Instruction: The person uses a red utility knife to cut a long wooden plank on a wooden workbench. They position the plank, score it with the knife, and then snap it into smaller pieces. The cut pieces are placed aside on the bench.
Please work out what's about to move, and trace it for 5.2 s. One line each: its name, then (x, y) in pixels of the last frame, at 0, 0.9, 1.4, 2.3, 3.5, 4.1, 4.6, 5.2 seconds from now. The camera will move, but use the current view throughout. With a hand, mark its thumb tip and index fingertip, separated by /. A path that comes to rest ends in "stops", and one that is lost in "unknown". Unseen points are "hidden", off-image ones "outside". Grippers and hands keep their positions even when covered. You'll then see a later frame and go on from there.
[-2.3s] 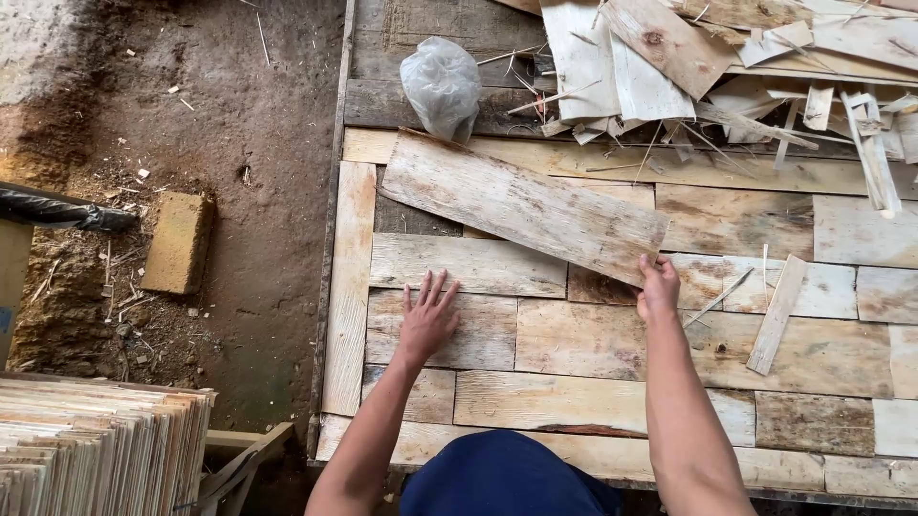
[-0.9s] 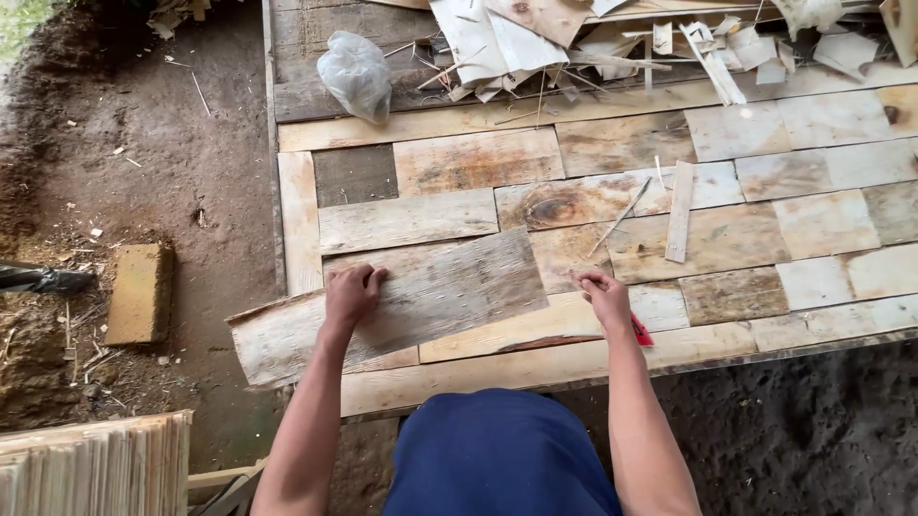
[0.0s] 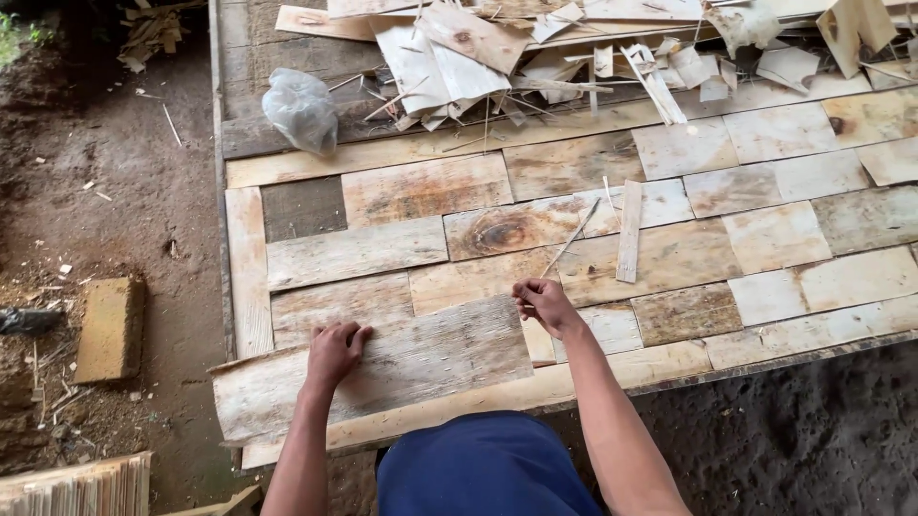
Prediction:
long thin wooden plank: (373, 368) (378, 353) (384, 340) (395, 332) stops
long thin wood splinter: (571, 238) (573, 229) (579, 225) (608, 180) (650, 165) (552, 231) (554, 245) hidden
left hand: (371, 329)/(361, 342) (369, 319)/(365, 330) (374, 308)/(370, 318) (380, 305)/(375, 320) stops
right hand: (511, 284)/(513, 294) (561, 256)/(569, 261) (573, 245)/(578, 246) (612, 202)/(613, 205) (628, 196)/(627, 203) (560, 254)/(566, 254) (563, 255)/(565, 260) (592, 7)/(605, 27)

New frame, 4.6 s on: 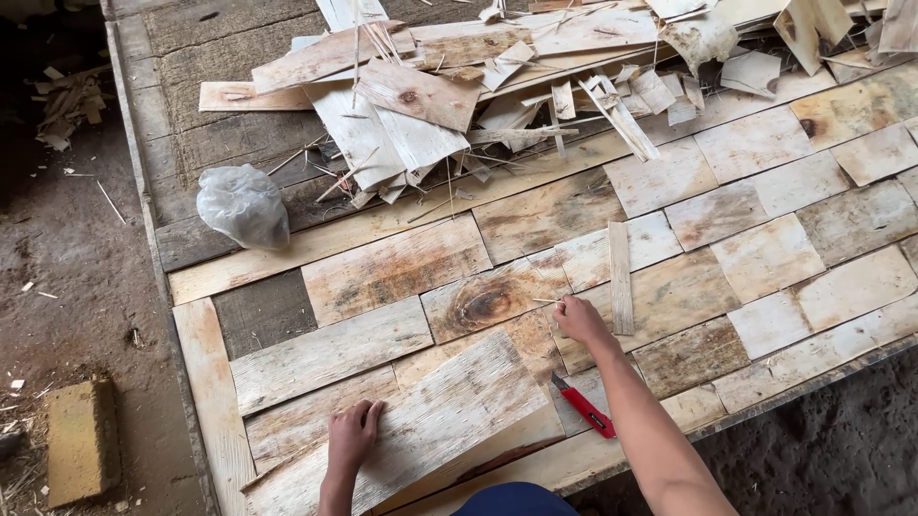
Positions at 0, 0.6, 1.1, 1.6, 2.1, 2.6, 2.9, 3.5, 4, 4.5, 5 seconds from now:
long thin wooden plank: (399, 433) (397, 436) (380, 469) (369, 458) (365, 450) (296, 472) (241, 458) (133, 400) (155, 356) (168, 351) (168, 348)
red utility knife: (584, 406) (584, 406) (584, 406) (584, 406) (584, 406) (580, 394) (554, 407) (339, 363) (319, 327) stops
left hand: (381, 404)/(378, 416) (375, 403)/(372, 420) (366, 426)/(361, 443) (353, 424)/(352, 437) (347, 415)/(343, 432) (290, 431)/(286, 443) (228, 421)/(233, 433) (141, 353)/(139, 361) (161, 318)/(158, 325) (173, 315)/(164, 318) (172, 312)/(163, 317)
right hand: (557, 312)/(559, 318) (555, 83)/(570, 89) (513, 293)/(517, 293) (499, 286)/(511, 291) (564, 316)/(546, 299) (577, 401)/(582, 387) (550, 390)/(549, 397) (339, 356)/(343, 349) (319, 326)/(324, 321) stops

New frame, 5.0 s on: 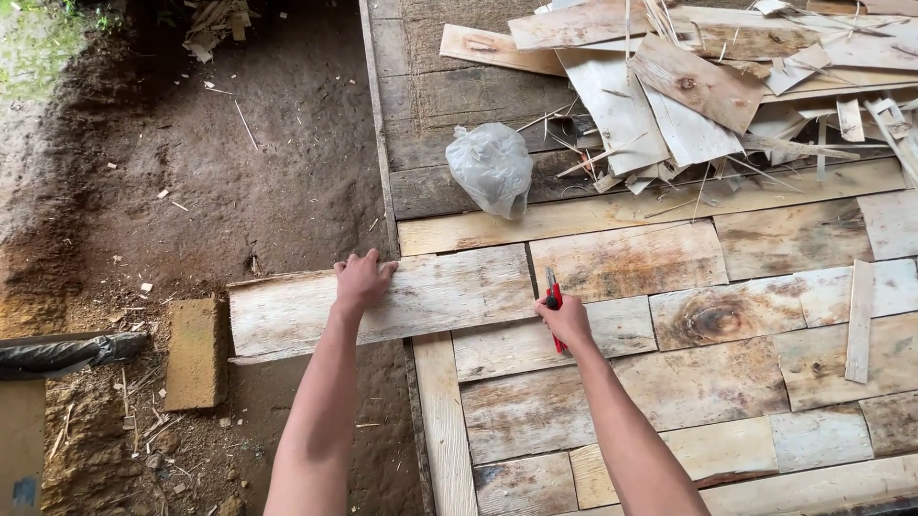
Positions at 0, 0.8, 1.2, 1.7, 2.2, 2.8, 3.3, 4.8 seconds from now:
red utility knife: (555, 308) (556, 307) (555, 306) (554, 304) (553, 304) (549, 297) (487, 298) (445, 294)
left hand: (395, 266)/(378, 268) (400, 264)/(383, 265) (400, 264)/(383, 266) (400, 262)/(383, 262) (404, 263)/(391, 250) (430, 301)/(429, 274) stops
right hand: (537, 309)/(537, 306) (539, 306)/(539, 303) (538, 305)/(540, 303) (537, 304)/(541, 305) (535, 303)/(539, 305) (534, 303)/(541, 308) (473, 290)/(478, 295) (435, 284)/(446, 290)

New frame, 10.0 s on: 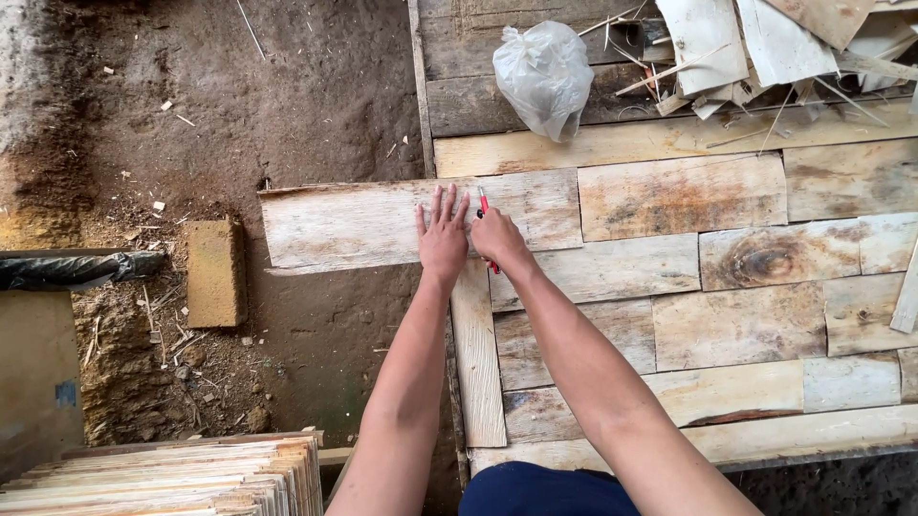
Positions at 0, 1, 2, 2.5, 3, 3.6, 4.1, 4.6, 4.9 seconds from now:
long thin wooden plank: (422, 221) (421, 219) (421, 219) (424, 219) (417, 224) (447, 261) (516, 340) (610, 373) (636, 372)
red utility knife: (486, 229) (491, 257) (496, 281) (543, 271) (572, 286) (569, 300) (644, 363) (726, 368) (753, 370)
left hand: (466, 226)/(468, 197) (469, 225)/(468, 195) (470, 225)/(469, 194) (474, 225)/(457, 180) (430, 198)/(420, 187) (423, 233)/(421, 240) (505, 311)/(499, 309) (585, 344)/(583, 340) (610, 348)/(607, 342)
right hand: (475, 222)/(482, 231) (479, 251)/(486, 260) (478, 283)/(491, 289) (529, 269)/(532, 273) (558, 282)/(556, 285) (554, 277)/(563, 283) (629, 325)/(637, 334) (711, 349)/(716, 342) (746, 346)/(743, 342)

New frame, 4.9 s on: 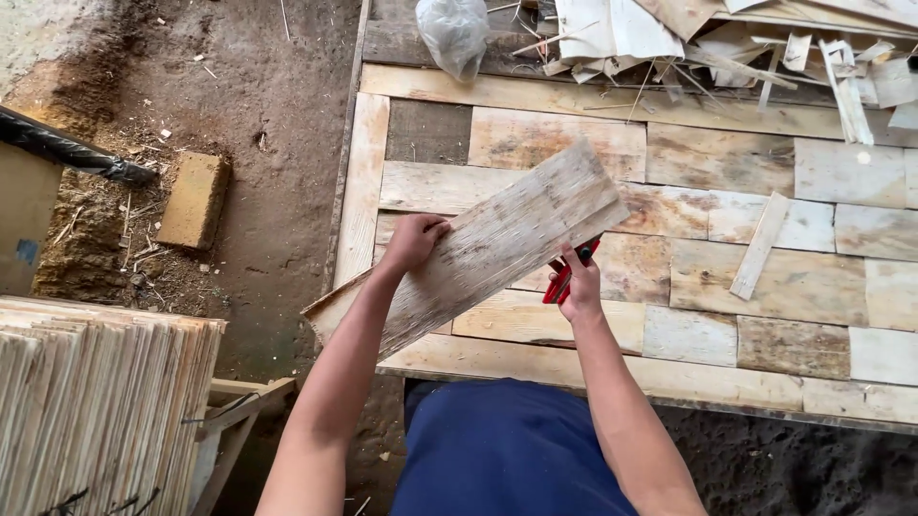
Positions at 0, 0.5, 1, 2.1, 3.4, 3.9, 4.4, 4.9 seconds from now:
long thin wooden plank: (470, 255) (502, 261) (480, 273) (476, 274) (503, 180) (450, 178) (445, 208) (436, 248)
red utility knife: (571, 271) (587, 283) (645, 245) (651, 241) (617, 265) (636, 269) (619, 266) (599, 264)
left hand: (449, 225)/(451, 225) (503, 237)/(490, 240) (509, 228)/(485, 243) (515, 225)/(487, 241) (456, 181)/(463, 185) (409, 204)/(411, 202) (396, 234)/(398, 235) (380, 270)/(371, 277)
right hand: (562, 242)/(570, 249) (586, 241)/(590, 255) (632, 229)/(636, 238) (637, 225)/(642, 249) (604, 250)/(603, 256) (624, 249)/(623, 258) (599, 258)/(605, 255) (575, 259)/(585, 253)

